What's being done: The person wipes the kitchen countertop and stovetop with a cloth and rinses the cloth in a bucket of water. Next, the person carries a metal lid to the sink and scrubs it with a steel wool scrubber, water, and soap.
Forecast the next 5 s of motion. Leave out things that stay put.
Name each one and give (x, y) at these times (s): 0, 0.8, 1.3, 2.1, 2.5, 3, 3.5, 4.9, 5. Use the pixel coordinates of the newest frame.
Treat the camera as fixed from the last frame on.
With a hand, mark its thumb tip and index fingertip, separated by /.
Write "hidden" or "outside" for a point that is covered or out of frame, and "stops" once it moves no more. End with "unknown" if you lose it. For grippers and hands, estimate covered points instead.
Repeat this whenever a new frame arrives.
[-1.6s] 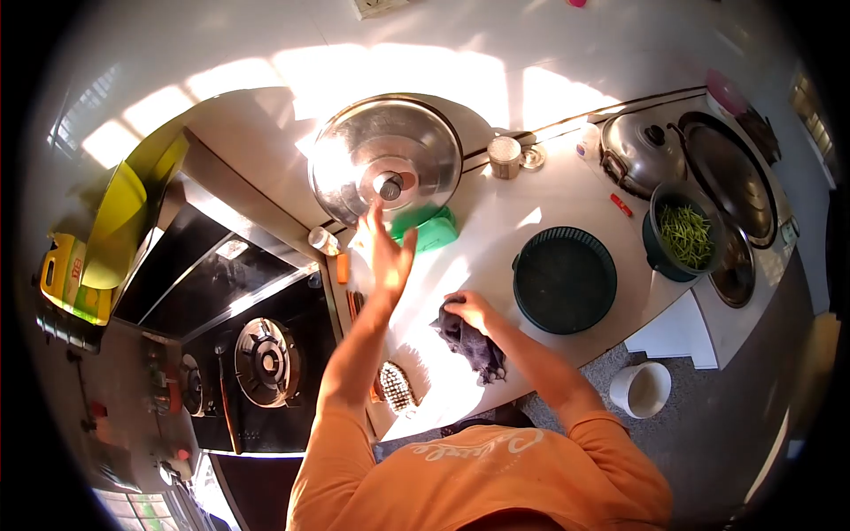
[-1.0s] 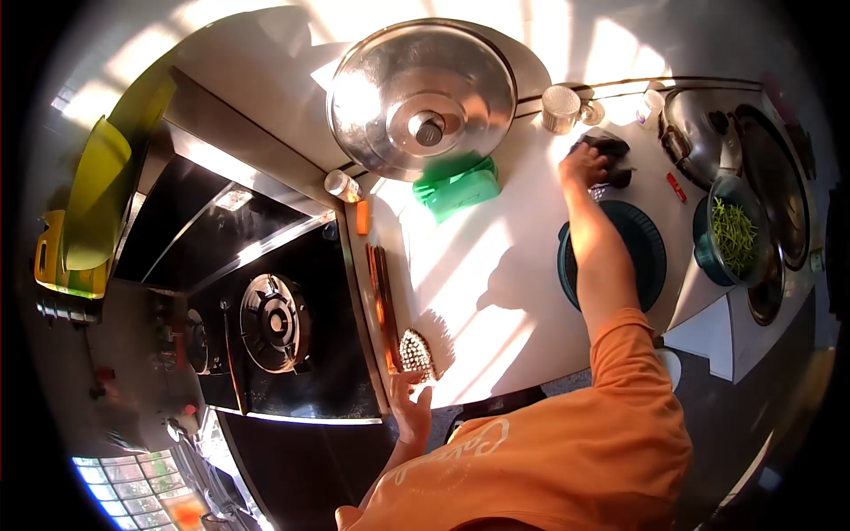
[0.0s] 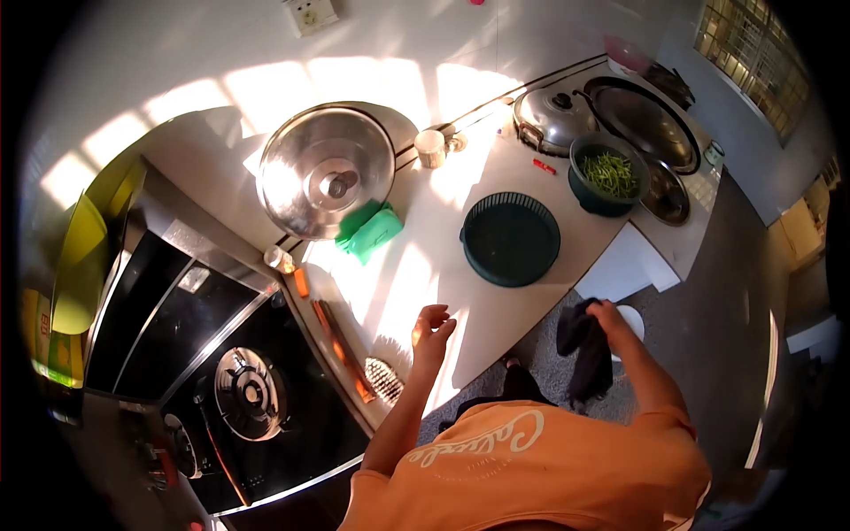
dark purple cloth: (586, 348) (503, 144) (536, 215) (555, 218) (601, 262) (631, 228) (620, 251) (610, 151) (613, 151)
empty teal plastic colander: (510, 239) (459, 276) (454, 311) (464, 266) (451, 230) (442, 226) stops
basket bowl of green vegetables: (608, 175) (608, 175) (608, 175) (608, 175) (608, 175) (606, 175) (532, 215) stops
left hand: (453, 322)/(445, 309) (451, 324)/(437, 316) (436, 367)/(425, 352) (458, 309)/(464, 309) (471, 251)/(461, 268) (589, 174)/(578, 168) (504, 229)/(501, 222) (496, 245)/(490, 243) (499, 242)/(495, 242)
right hand: (589, 308)/(584, 312) (479, 145)/(484, 136) (512, 233)/(518, 213) (538, 231)/(538, 220) (601, 275)/(595, 265) (627, 214)/(630, 199) (617, 233)/(604, 230) (601, 139)/(602, 137) (601, 145)/(600, 141)

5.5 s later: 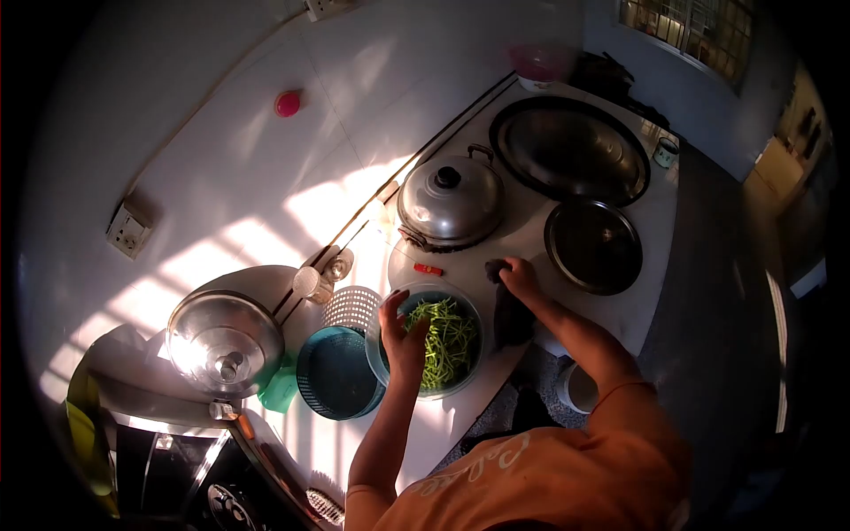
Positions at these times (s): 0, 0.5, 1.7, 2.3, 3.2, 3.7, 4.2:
dark purple cloth: (510, 305) (481, 192) (370, 175) (411, 54) (430, 26) (434, 99) (413, 141)
left hand: (426, 323)/(407, 295) (455, 183)/(450, 166) (466, 182)/(450, 168) (454, 186)/(448, 166) stops
right hand: (501, 271)/(500, 262) (470, 162)/(468, 155) (368, 158)/(371, 155) (398, 50)/(402, 34) (434, 11)/outside (425, 87)/(430, 74) (408, 127)/(406, 128)

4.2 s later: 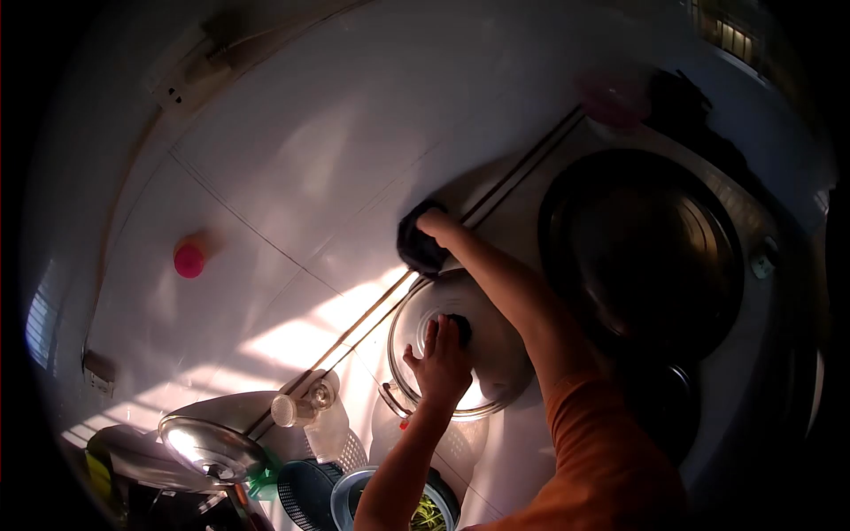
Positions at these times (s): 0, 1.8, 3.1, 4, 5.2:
dark purple cloth: (421, 238) (693, 399) outside (625, 521) (615, 507)
small tarnished flat metal lid: (660, 408) (543, 443) (577, 439) (577, 439) hidden
left hand: (460, 355)/(450, 322) (460, 495)/(461, 486) (550, 528)/(530, 508) outside (593, 515)/(588, 515)
right hand: (412, 218)/(412, 215) (672, 406)/(689, 390) outside outside/(626, 527) (600, 521)/(603, 515)

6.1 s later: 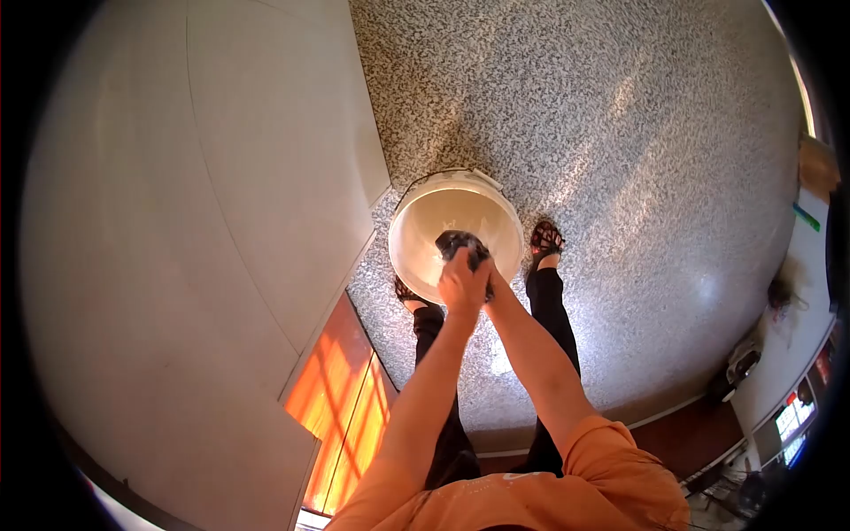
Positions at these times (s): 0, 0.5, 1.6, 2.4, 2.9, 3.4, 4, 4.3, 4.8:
dark purple cloth: (462, 250) (446, 223) (464, 263) (446, 251) (450, 217) (449, 293) (450, 265) (457, 270) (458, 295)
left hand: (488, 263)/(473, 256) (413, 253)/(424, 255) (466, 283)/(454, 262) (419, 233)/(426, 234) (434, 261)/(437, 260) (443, 276)/(461, 276) (436, 272)/(445, 254) (464, 275)/(462, 260) (441, 288)/(474, 286)
right hand: (463, 246)/(452, 239) (470, 205)/(474, 195) (465, 234)/(472, 222) (455, 229)/(458, 217) (464, 234)/(461, 231) (460, 333)/(448, 319) (469, 251)/(455, 254) (475, 267)/(469, 258) (447, 270)/(434, 248)

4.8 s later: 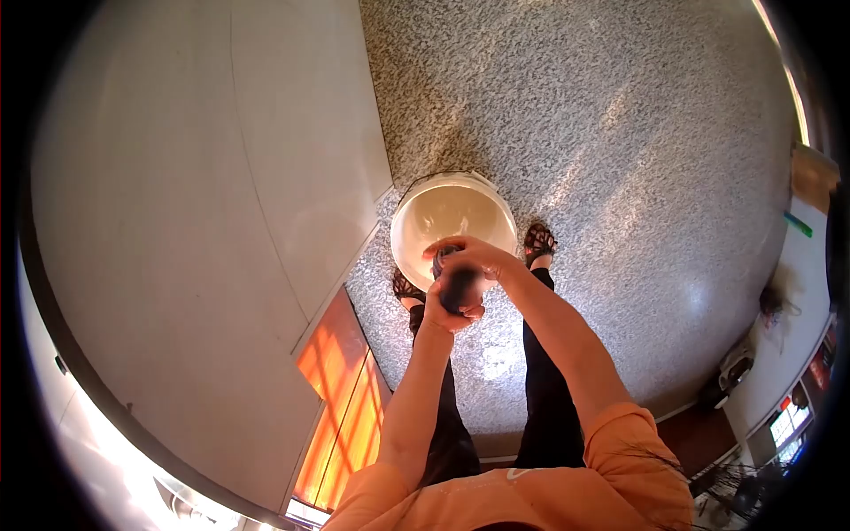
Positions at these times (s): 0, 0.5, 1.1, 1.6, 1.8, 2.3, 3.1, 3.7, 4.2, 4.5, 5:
dark purple cloth: (456, 281) (449, 272) (448, 262) (475, 298) (497, 349) hidden hidden hidden hidden hidden hidden
left hand: (440, 275)/(470, 274) (465, 278)/(463, 275) (462, 267)/(446, 269) (479, 329)/(469, 316) (459, 427)/(471, 388) unknown
right hand: (446, 255)/(434, 237) (430, 263)/(432, 254) (442, 243)/(448, 242) (471, 287)/(474, 270) (566, 358)/(551, 298) unknown

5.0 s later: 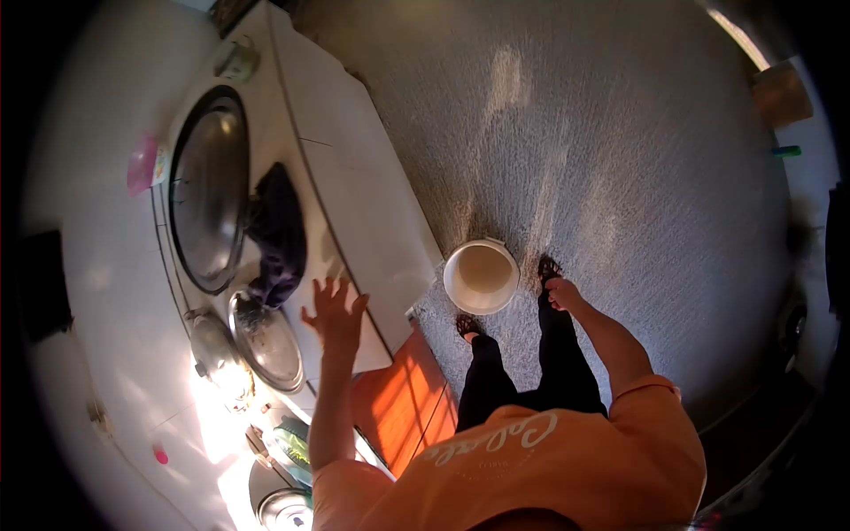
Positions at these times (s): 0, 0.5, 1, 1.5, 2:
white plastic bucket: (481, 276) (480, 274) (483, 270) (608, 239) (725, 153)
left hand: (365, 301)/(342, 281) (379, 301)/(343, 280) (374, 314)/(344, 284) (373, 298)/(349, 295) (341, 86)/(343, 96)
right hand: (550, 293)/(544, 288) (517, 261)/(524, 266) (471, 296)/(473, 282) (608, 236)/(608, 241) (735, 181)/(737, 187)

